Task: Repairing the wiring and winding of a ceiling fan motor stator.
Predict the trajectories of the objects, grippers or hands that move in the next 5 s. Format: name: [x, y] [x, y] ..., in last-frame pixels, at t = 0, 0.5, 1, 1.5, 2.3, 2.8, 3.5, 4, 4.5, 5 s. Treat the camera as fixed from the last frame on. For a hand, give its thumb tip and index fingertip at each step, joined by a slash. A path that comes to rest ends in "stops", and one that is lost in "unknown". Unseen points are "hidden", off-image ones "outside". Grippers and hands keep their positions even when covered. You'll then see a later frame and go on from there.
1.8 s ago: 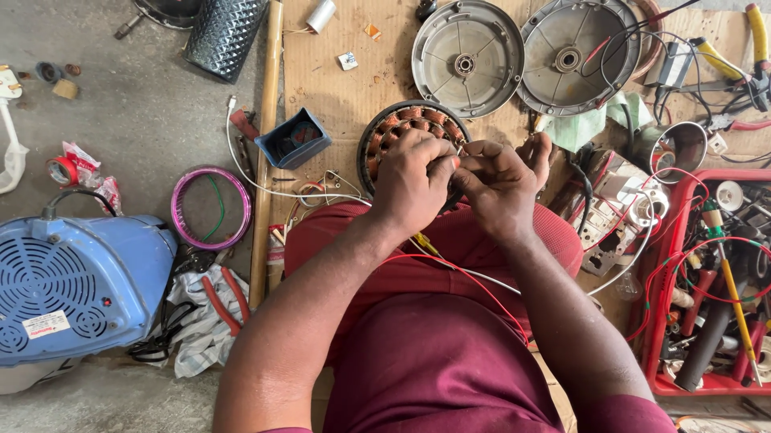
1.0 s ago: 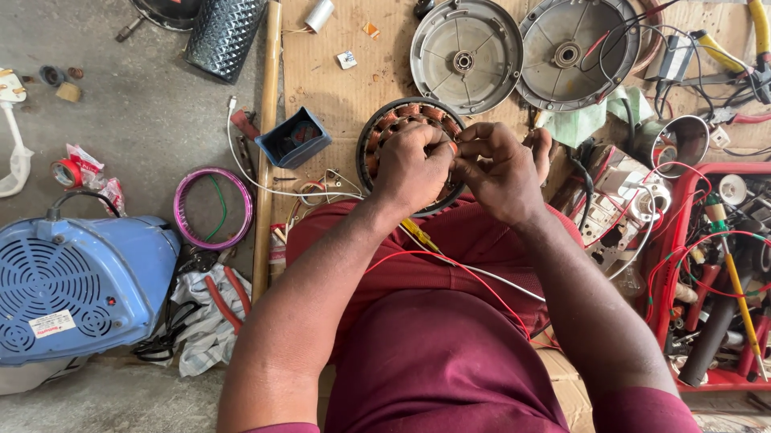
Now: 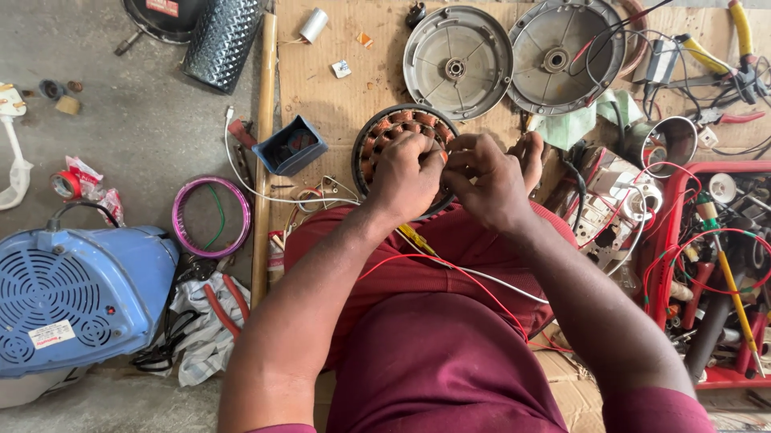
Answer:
long white insulation sleeve: [306, 202] [306, 202] [306, 202] hidden hidden [184, 124] outside [290, 169] [264, 153] [313, 179]
left hand: [440, 153]/[436, 152] [304, 178]/[305, 174] [276, 192]/[273, 187] [348, 181]/[354, 175] [320, 177]/[322, 164] [228, 221]/[209, 188] outside [288, 233]/[288, 219] [286, 183]/[279, 178] [280, 191]/[281, 196]
right hand: [451, 174]/[458, 149] [477, 201]/[472, 203] [427, 252]/[412, 245] [604, 271]/[588, 253] [527, 315]/[531, 281] [543, 328]/[535, 318] [571, 285]/[558, 289] [534, 305]/[523, 306] [582, 315]/[582, 318] [525, 328]/[522, 322]

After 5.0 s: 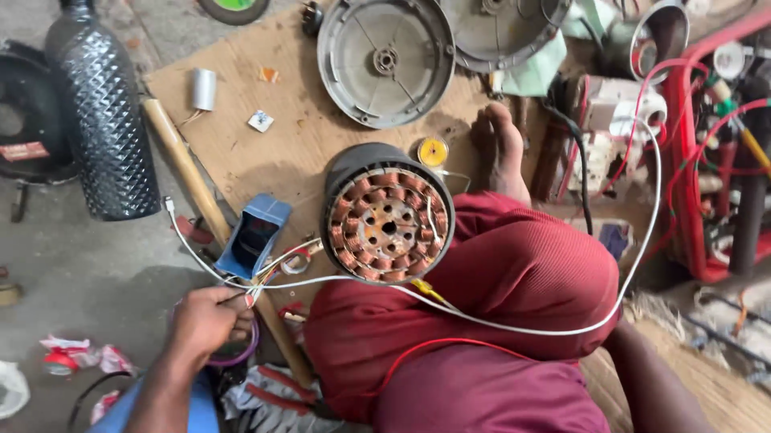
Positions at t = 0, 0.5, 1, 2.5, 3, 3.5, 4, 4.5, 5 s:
black-handled scissors: hidden hidden hidden hidden hidden hidden [548, 306] [558, 299] [554, 320]
long white insulation sleeve: [275, 267] [270, 240] [292, 209] [248, 296] [252, 319] [251, 341] [268, 341] [265, 355] [271, 340]
left hand: [249, 296]/[253, 297] [260, 307]/[261, 296] [320, 255]/[318, 246] [283, 370]/[277, 353] [262, 395]/[260, 374] [295, 403]/[295, 385] [372, 387]/[374, 374] [383, 392]/[385, 377] [373, 392]/[372, 376]
right hand: [550, 291]/[545, 286] [544, 286]/[543, 278] [544, 265]/[553, 258] [691, 135]/[696, 149] unknown

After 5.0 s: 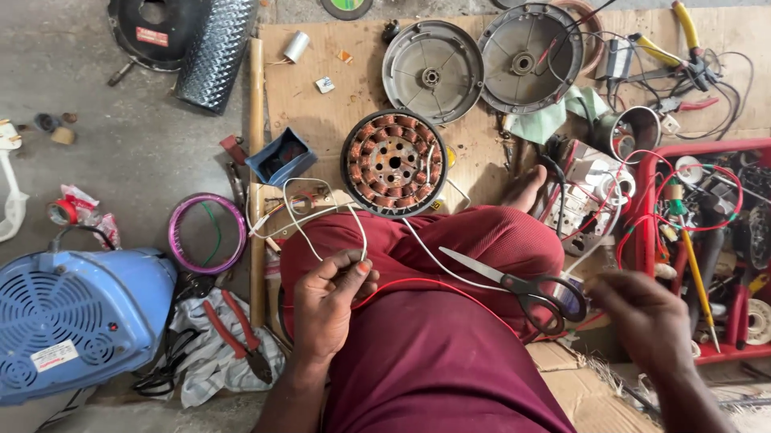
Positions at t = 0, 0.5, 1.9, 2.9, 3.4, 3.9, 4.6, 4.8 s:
black-handled scissors: [520, 289] [524, 284] [472, 299] [449, 302] [471, 305] [490, 313] stops
long white insulation sleeve: [304, 182] [306, 190] [353, 318] [354, 343] [344, 336] [276, 209] stops
short white sleeve piece: hidden hidden hidden hidden [359, 271] [315, 244] [342, 205] [366, 185]
left hand: [360, 267]/[363, 257] [356, 266]/[358, 250] [352, 285]/[359, 237] [371, 320]/[399, 262] [341, 319]/[368, 263] [323, 254]/[322, 236] [345, 209]/[339, 194] [371, 195]/[365, 179]
right hand: [608, 278]/[605, 274] [538, 307]/[546, 288] [495, 330]/[489, 317] [470, 324]/[459, 312] [489, 336]/[482, 324] [525, 336]/[521, 320] [411, 198]/[409, 184] [415, 184]/[412, 172]

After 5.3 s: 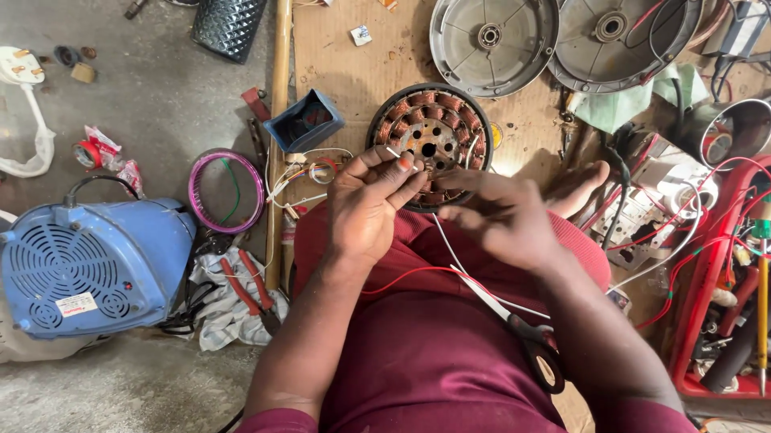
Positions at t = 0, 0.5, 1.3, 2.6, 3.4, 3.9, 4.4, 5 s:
short white sleeve piece: [396, 155] [379, 155] [379, 157] [389, 161] [405, 167] [417, 173] [426, 179] [449, 161]
left hand: [400, 164]/[395, 152] [387, 166]/[386, 160] [386, 166]/[388, 157] [395, 167]/[395, 158] [412, 176]/[409, 163] [425, 182]/[423, 171] [406, 175]/[413, 162] [460, 167]/[457, 157]
right hand: [455, 210]/[452, 193] [434, 180]/[431, 174] [426, 183]/[427, 181] [431, 196]/[436, 172] [435, 194]/[437, 173] [437, 190]/[439, 176] [438, 192]/[437, 178] [475, 181]/[467, 161]

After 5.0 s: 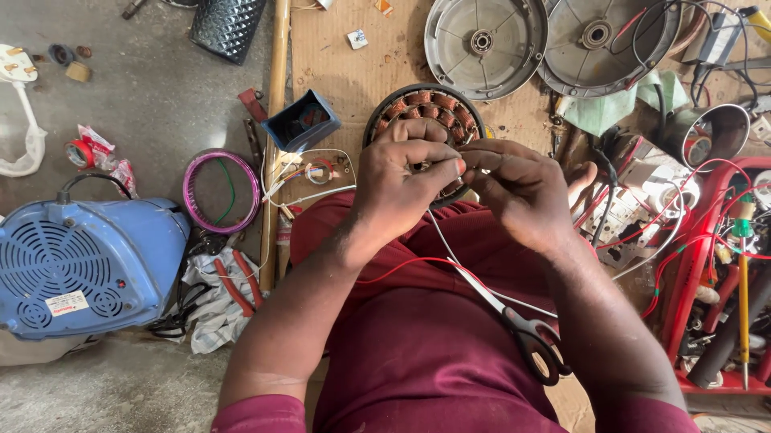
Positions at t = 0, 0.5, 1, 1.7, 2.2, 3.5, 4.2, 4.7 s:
short white sleeve piece: [446, 160] [465, 144] [465, 145] [466, 146] [466, 147] [460, 146] hidden hidden
left hand: [457, 166]/[453, 155] [466, 162]/[462, 153] [468, 164]/[465, 154] [467, 162]/[462, 155] [458, 153]/[457, 152] [456, 157]/[452, 162] [398, 173]/[398, 156] [355, 205]/[358, 197]
right hand: [472, 179]/[464, 160] [460, 176]/[458, 177] [459, 176]/[471, 184] [455, 178]/[459, 180] [452, 190]/[455, 169] [478, 176]/[474, 169] [553, 140]/[543, 142] [502, 184]/[477, 168]

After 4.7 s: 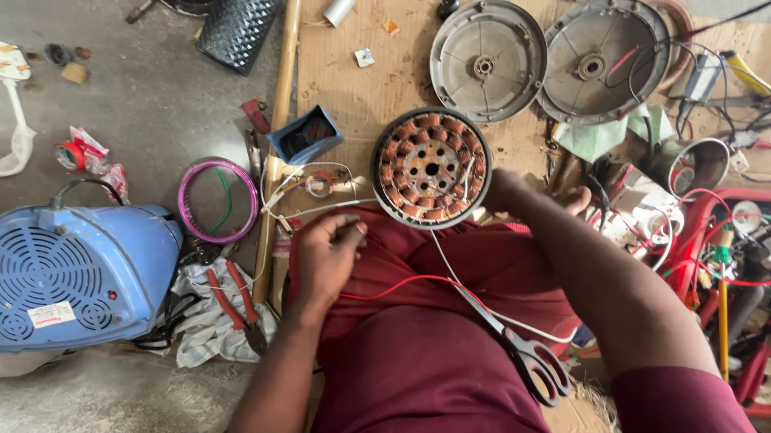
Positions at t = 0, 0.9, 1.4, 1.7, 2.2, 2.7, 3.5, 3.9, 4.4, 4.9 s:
yellow matchbox: hidden [478, 255] [444, 280] [434, 266] [458, 271] [450, 259] [399, 234] [468, 287] [362, 322] [318, 362]
matchstick: hidden hidden hidden hidden hidden hidden [525, 223] [485, 281] [492, 195] [451, 182]
left hand: [361, 227]/[363, 220] [469, 290]/[454, 249] [443, 291]/[422, 268] [424, 264]/[420, 255] [441, 273]/[433, 232] [430, 264]/[438, 220] [392, 252]/[390, 209] [454, 300]/[458, 254] [366, 342]/[357, 289] [362, 201]/[372, 177]
right hand: [499, 207]/[474, 190] [498, 273]/[496, 245] [460, 305]/[454, 274] [459, 291]/[455, 265] [470, 297]/[470, 287] [460, 284]/[460, 282] [535, 268]/[529, 234] [504, 293]/[504, 282] [517, 195]/[507, 182] [475, 171]/[471, 156]

